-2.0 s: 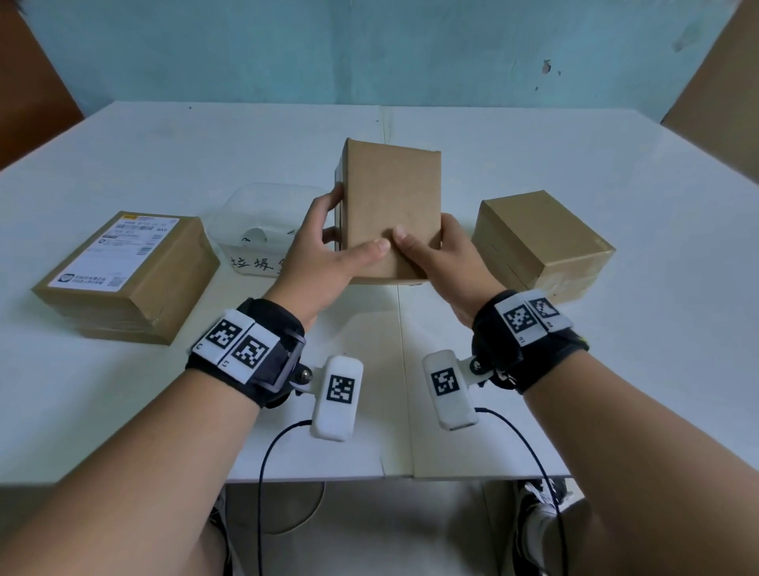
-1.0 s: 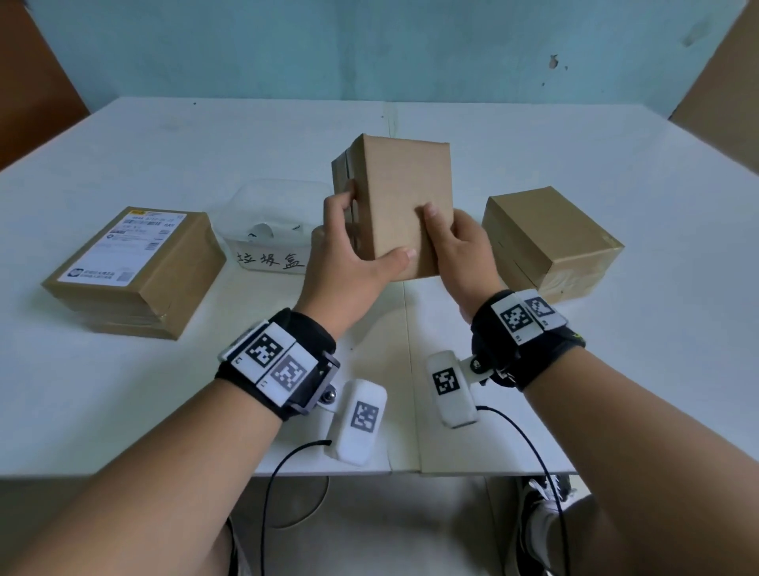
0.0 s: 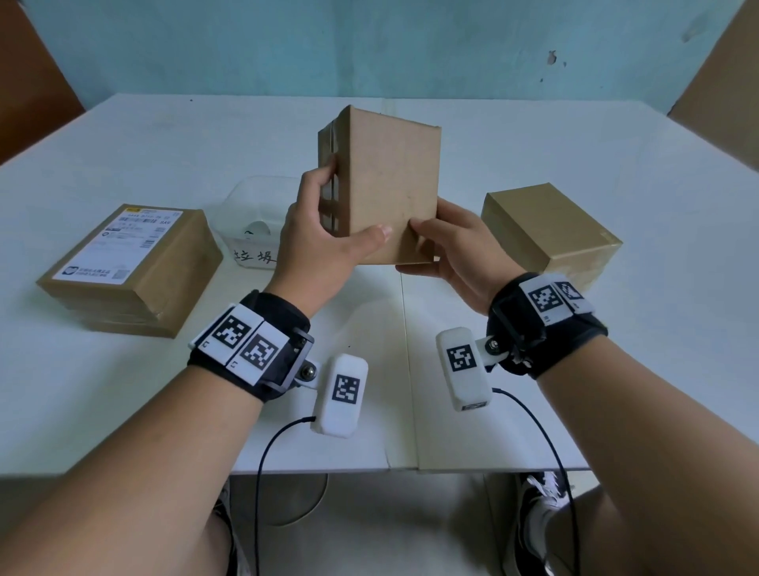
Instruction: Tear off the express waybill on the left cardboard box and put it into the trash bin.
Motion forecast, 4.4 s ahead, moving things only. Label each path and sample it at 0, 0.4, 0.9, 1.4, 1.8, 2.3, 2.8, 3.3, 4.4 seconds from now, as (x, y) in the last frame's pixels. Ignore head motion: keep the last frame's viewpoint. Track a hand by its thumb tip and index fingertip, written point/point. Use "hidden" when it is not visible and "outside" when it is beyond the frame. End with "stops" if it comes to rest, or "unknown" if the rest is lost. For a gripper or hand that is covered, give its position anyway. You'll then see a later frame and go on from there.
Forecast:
plain brown cardboard box: (382, 186) (386, 187) (386, 193) (385, 193) (388, 190) (387, 194) (379, 187) (382, 187) (401, 208)
left hand: (386, 227)/(334, 164) (387, 225)/(337, 164) (390, 229)/(337, 168) (390, 230)/(337, 171) (394, 230)/(341, 170) (391, 229)/(339, 171) (374, 223)/(326, 162) (381, 224)/(331, 166) (417, 257)/(360, 190)
right hand: (414, 228)/(397, 211) (406, 215)/(401, 209) (404, 224)/(407, 211) (409, 221)/(407, 212) (421, 198)/(411, 218) (404, 232)/(411, 206) (412, 236)/(405, 203) (405, 227)/(406, 200) (425, 197)/(449, 231)

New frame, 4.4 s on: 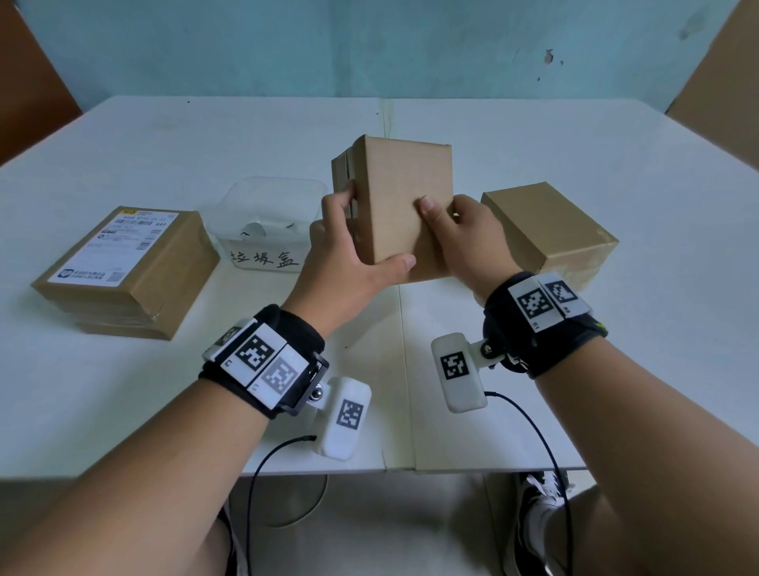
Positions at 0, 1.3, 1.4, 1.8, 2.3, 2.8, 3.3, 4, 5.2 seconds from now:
plain brown cardboard box: (396, 208) (375, 239) (378, 228) (383, 223) (388, 223) (385, 219) (389, 218) (391, 214) (381, 211)
left hand: (412, 258)/(355, 190) (365, 194)/(338, 197) (405, 228)/(341, 195) (404, 222)/(339, 185) (405, 226)/(357, 187) (397, 222)/(344, 169) (391, 240)/(348, 166) (391, 244)/(351, 160) (380, 206)/(336, 165)
right hand: (420, 197)/(444, 231) (395, 217)/(404, 188) (409, 201)/(419, 182) (427, 185)/(420, 182) (431, 192)/(426, 185) (424, 196)/(429, 183) (432, 197)/(434, 182) (428, 187)/(428, 180) (390, 228)/(390, 213)

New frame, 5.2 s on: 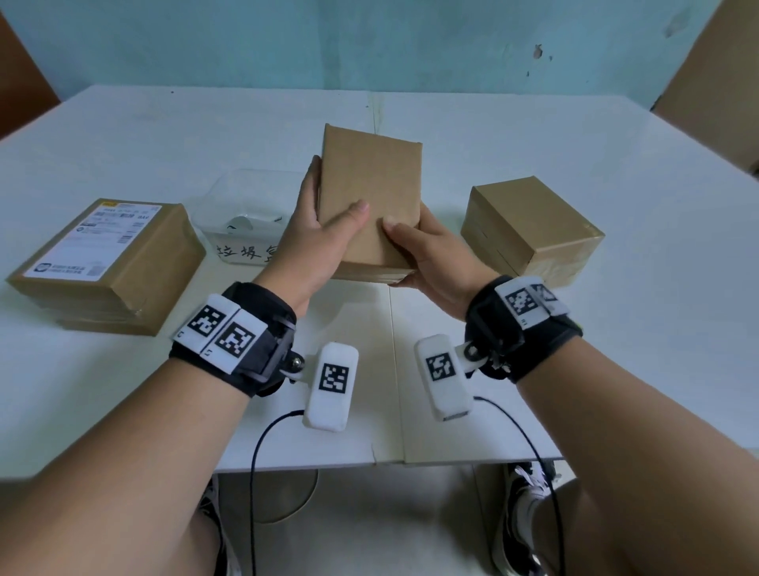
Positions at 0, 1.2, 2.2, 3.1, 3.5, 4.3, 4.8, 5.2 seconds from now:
left hand: (369, 198)/(324, 157) (353, 194)/(308, 161) (352, 192)/(304, 154) (362, 199)/(310, 151) (367, 199)/(313, 147) (362, 194)/(309, 145) (364, 197)/(311, 143) (374, 198)/(314, 142)
right hand: (379, 221)/(380, 206) (386, 212)/(384, 195) (375, 220)/(375, 203) (387, 230)/(388, 211) (379, 224)/(391, 204) (396, 228)/(389, 199) (399, 223)/(393, 195) (382, 205)/(407, 187)

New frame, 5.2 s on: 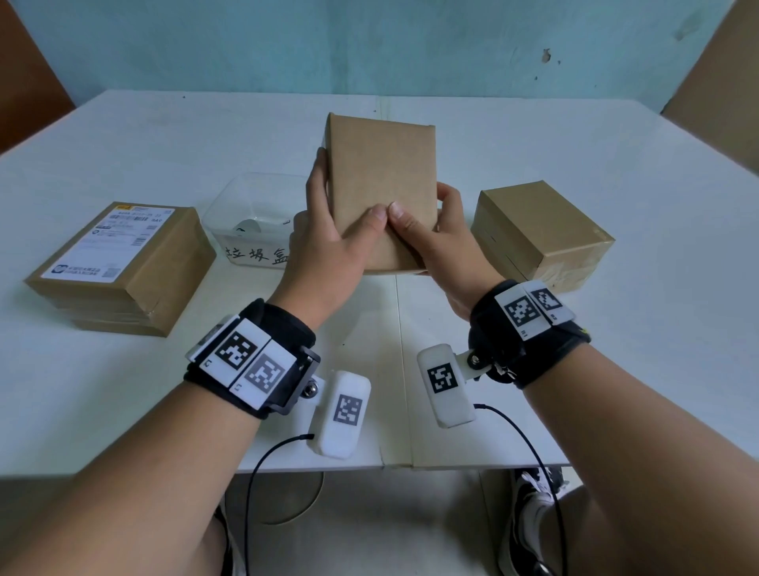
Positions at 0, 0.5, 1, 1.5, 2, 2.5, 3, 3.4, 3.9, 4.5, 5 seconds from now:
plain brown cardboard box: (381, 195) (382, 204) (381, 212) (388, 208) (391, 205) (399, 214) (388, 203) (380, 195) (383, 197) (392, 206) (413, 203)
left hand: (384, 203)/(324, 147) (368, 196)/(324, 160) (372, 205)/(328, 164) (384, 206)/(335, 158) (393, 206)/(347, 155) (397, 216)/(355, 163) (371, 202)/(330, 158) (362, 198)/(322, 151) (365, 207)/(323, 151) (380, 215)/(339, 160) (399, 213)/(359, 148)
right hand: (391, 209)/(416, 191) (399, 208)/(415, 199) (399, 208)/(409, 212) (405, 200)/(417, 214) (418, 198)/(422, 222) (432, 195)/(437, 228) (442, 195)/(424, 220) (412, 227)/(409, 200) (397, 229)/(416, 208) (413, 201)/(434, 219) (429, 183)/(446, 208)

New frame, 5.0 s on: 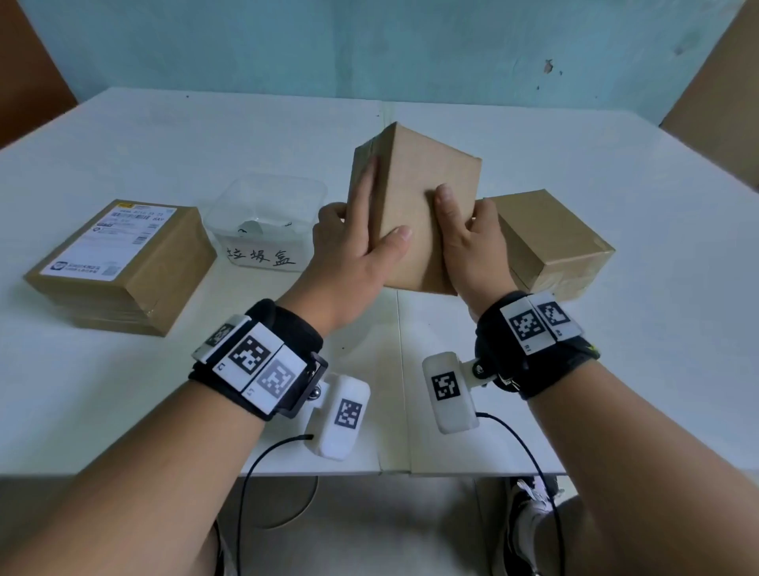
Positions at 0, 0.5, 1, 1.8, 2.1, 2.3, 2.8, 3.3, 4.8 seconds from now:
plain brown cardboard box: (416, 209) (411, 254) (412, 252) (370, 197) (384, 202) (393, 213) (390, 201) (392, 216) (446, 246)
left hand: (402, 218)/(364, 153) (403, 250)/(397, 181) (407, 255)/(398, 177) (348, 199)/(326, 143) (373, 213)/(341, 155) (385, 215)/(356, 161) (368, 207)/(344, 166) (404, 251)/(367, 208) (443, 286)/(442, 235)
right hand: (433, 189)/(449, 214) (435, 189)/(436, 211) (428, 196)/(431, 200) (392, 256)/(383, 269) (397, 218)/(404, 268) (421, 202)/(416, 271) (441, 186)/(408, 211) (430, 192)/(417, 207) (483, 222)/(485, 208)

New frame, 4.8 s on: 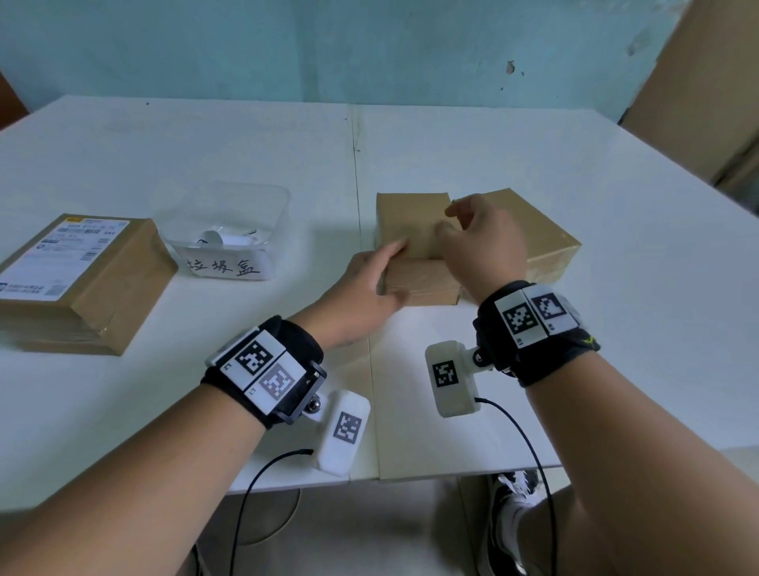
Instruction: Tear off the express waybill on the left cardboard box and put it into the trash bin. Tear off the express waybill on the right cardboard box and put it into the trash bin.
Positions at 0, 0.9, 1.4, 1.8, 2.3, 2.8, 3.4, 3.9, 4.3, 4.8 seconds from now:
plain brown cardboard box: (417, 247) (488, 241) stops
cardboard box with white waybill: (77, 281) (77, 281) (73, 272) (43, 227) (352, 205) (368, 245) (374, 258) (366, 245) stops
left hand: (408, 288)/(406, 237) (291, 211)/(307, 189) (37, 217)/(28, 199) outside/(6, 210) (321, 188)/(317, 167) (335, 227)/(325, 221) (342, 264)/(319, 201) (368, 267)/(332, 164) (373, 270)/(342, 167) (372, 270)/(341, 167)
right hand: (444, 223)/(447, 209) (340, 222)/(323, 222) (121, 256)/(128, 277) (71, 207)/(112, 191) (383, 203)/(393, 165) (390, 249)/(414, 212) (385, 211)/(406, 201) (361, 209)/(388, 164) (366, 210)/(382, 179) (363, 209)/(379, 180)

